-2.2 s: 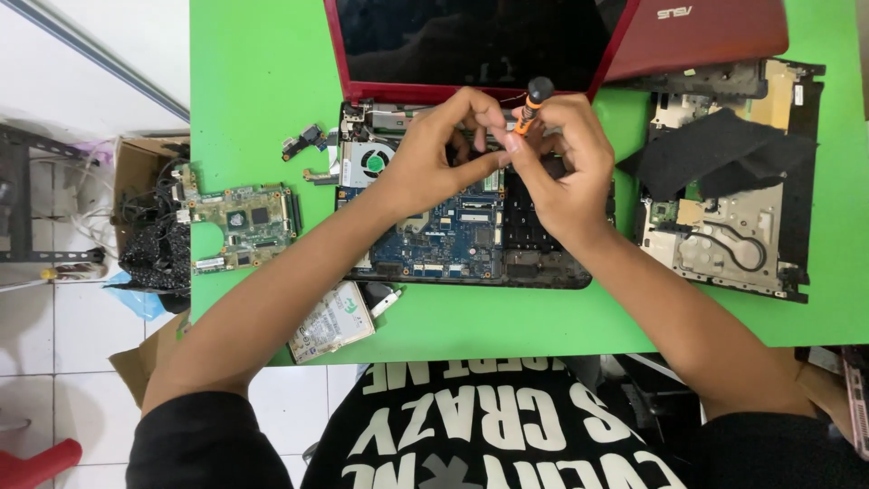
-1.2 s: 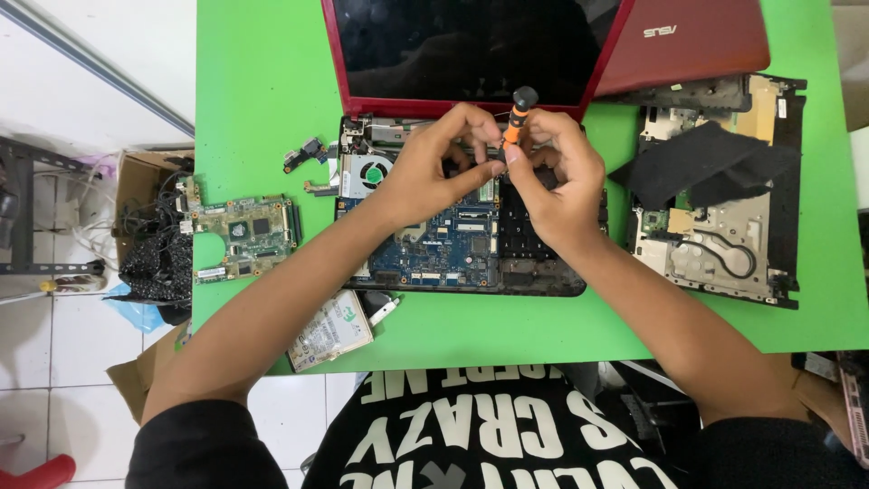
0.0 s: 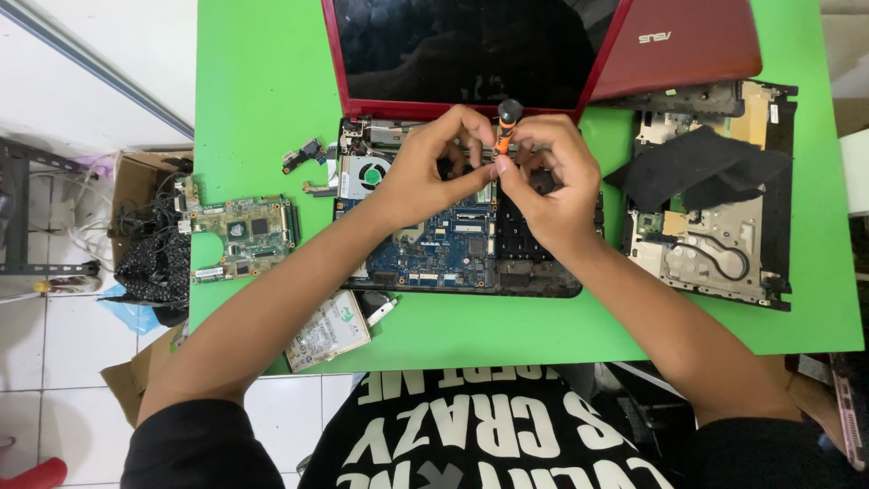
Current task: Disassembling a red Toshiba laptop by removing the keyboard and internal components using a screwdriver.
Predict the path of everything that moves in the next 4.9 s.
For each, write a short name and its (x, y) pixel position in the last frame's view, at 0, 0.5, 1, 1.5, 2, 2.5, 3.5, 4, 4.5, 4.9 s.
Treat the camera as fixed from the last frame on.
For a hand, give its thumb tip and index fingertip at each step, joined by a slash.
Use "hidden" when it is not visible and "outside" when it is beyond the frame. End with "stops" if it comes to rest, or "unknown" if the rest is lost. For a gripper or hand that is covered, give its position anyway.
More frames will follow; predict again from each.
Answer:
left hand: (501, 166)/(496, 138) (499, 167)/(496, 141) (501, 167)/(501, 140) (500, 169)/(502, 141) (500, 167)/(495, 142) (494, 174)/(483, 151) (488, 171)/(495, 132) (487, 170)/(485, 134) (493, 170)/(493, 133) (499, 165)/(503, 133)

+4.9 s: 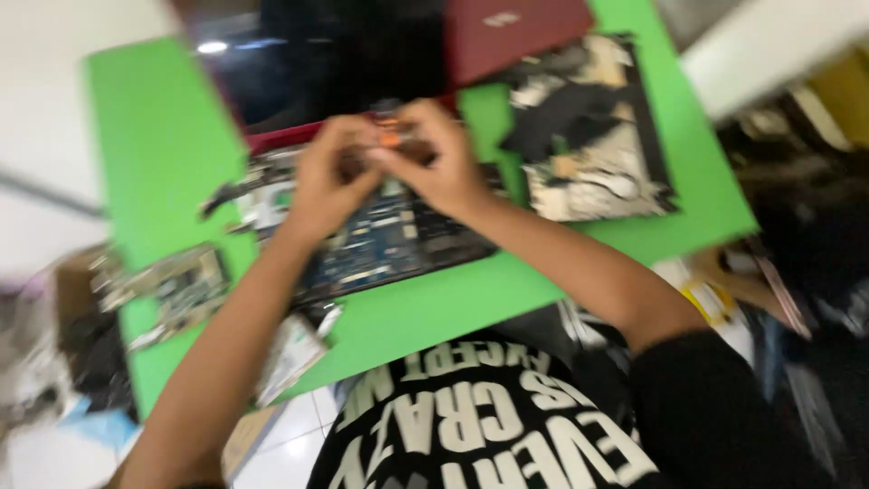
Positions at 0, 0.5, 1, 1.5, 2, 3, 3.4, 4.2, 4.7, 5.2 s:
orange and black screwdriver: (390, 130) (381, 131) (387, 130) (388, 133) (379, 130) (387, 124) (385, 122) (382, 129) (395, 120) (417, 108)
left hand: (387, 161)/(377, 132) (383, 170)/(373, 136) (383, 167)/(375, 131) (380, 161)/(372, 131) (384, 163)/(372, 131) (383, 160)/(372, 135) (383, 162)/(374, 135) (386, 163)/(374, 142) (374, 151)/(372, 139) (368, 154)/(380, 137)
right hand: (368, 150)/(386, 125) (377, 152)/(384, 132) (378, 145)/(385, 135) (380, 148)/(389, 136) (376, 148)/(382, 132) (385, 140)/(383, 127) (383, 140)/(383, 121) (384, 144)/(385, 128) (391, 137)/(394, 131) (413, 119)/(413, 105)

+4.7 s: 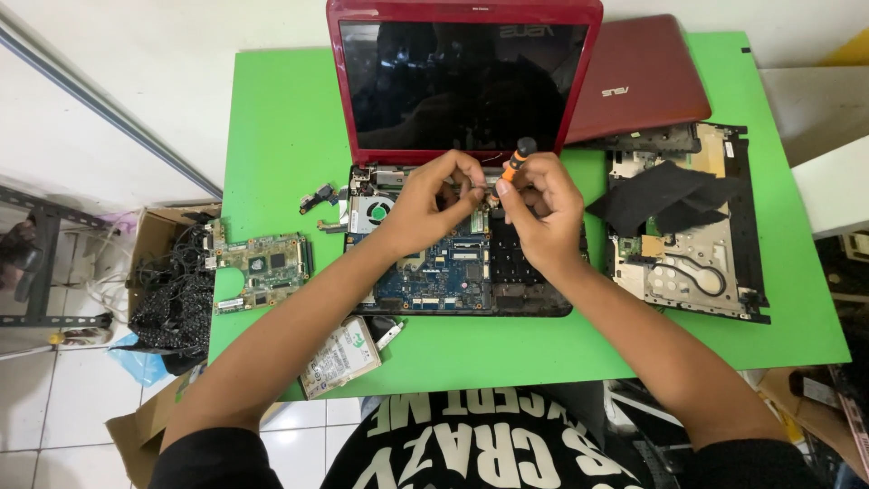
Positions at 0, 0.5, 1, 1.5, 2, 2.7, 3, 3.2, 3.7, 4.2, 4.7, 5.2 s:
orange and black screwdriver: (512, 168) (537, 163) (546, 159) (546, 157) (534, 159) (531, 161) (535, 157) (543, 156) (549, 156) (550, 156) (551, 158) (537, 162)
small wireless card with white label: (474, 221) (474, 221) (474, 221) (474, 221) (474, 221) (474, 221) (474, 221) (474, 221) (477, 221) (482, 217) (475, 194) (477, 197)
left hand: (483, 190)/(485, 180) (476, 192)/(492, 180) (486, 195)/(490, 178) (482, 191)/(478, 171) (489, 199)/(483, 177) (491, 203)/(481, 178) (490, 196)/(479, 167) (469, 171)/(474, 160) (490, 237)/(497, 187) (492, 232)/(495, 185) (486, 205)/(480, 165) (498, 206)/(490, 181)
right hand: (503, 182)/(508, 177) (530, 172)/(534, 159) (541, 166)/(548, 157) (542, 158)/(548, 158) (530, 159)/(532, 156) (526, 162)/(529, 161) (533, 159)/(534, 157) (541, 153)/(543, 154) (547, 152)/(551, 155) (548, 151)/(551, 154) (551, 147)/(554, 152) (535, 159)/(541, 159)

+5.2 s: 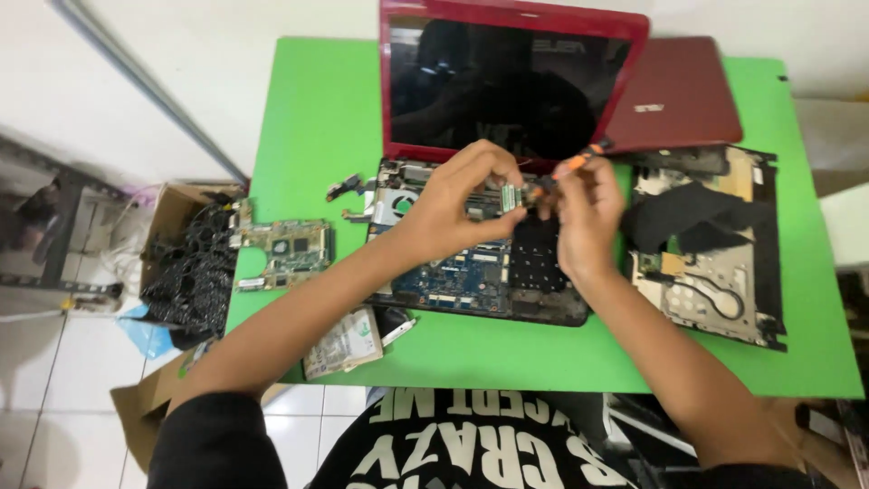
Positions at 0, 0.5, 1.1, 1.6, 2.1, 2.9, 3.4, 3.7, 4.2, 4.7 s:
left hand: (528, 209)/(522, 183) (645, 207)/(677, 189) (460, 202)/(456, 193) (454, 203)/(447, 193) (459, 189)/(449, 195) (456, 204)/(446, 201) (462, 208)/(451, 201) (490, 254)/(482, 231) (502, 324)/(515, 255) (509, 318)/(519, 235)
right hand: (562, 167)/(568, 167) (546, 176)/(551, 171) (565, 166)/(567, 166) (568, 160)/(566, 159) (562, 166)/(561, 162) (559, 167)/(557, 164) (558, 167)/(557, 162) (562, 166)/(559, 164) (569, 164)/(567, 160) (568, 163)/(566, 161)

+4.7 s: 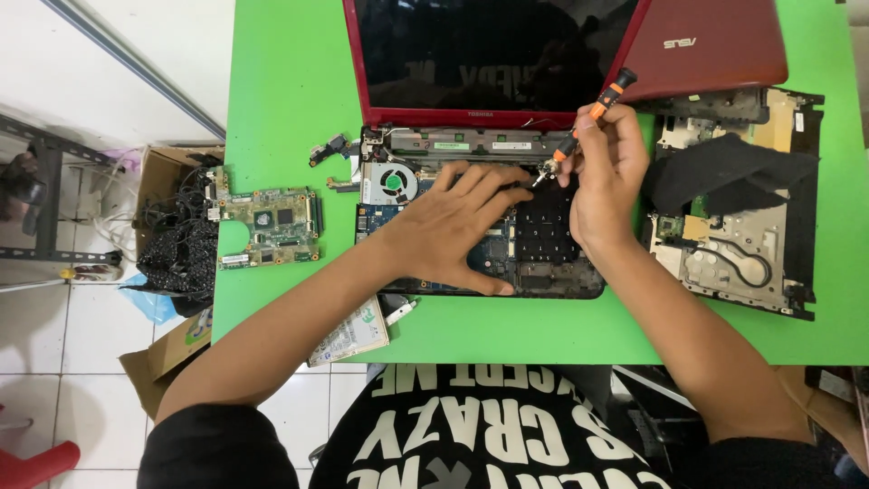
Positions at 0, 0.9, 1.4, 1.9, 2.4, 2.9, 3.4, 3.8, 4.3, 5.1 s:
orange and black screwdriver: (587, 122) (576, 119) (575, 118) (571, 123) stops
left hand: (515, 295)/(526, 202) (411, 190)/(409, 190) (407, 192)/(393, 199) (393, 151)/(396, 152) (400, 158)/(379, 171) (398, 197)/(406, 197) (403, 200)/(401, 199) (401, 202)/(407, 195) (394, 158)/(398, 157) (410, 170)/(408, 155)
right hand: (585, 116)/(582, 113) (575, 116)/(576, 126) (574, 116)/(574, 122) (570, 117)/(569, 125) (571, 116)/(570, 125) (568, 118)/(569, 124) stops

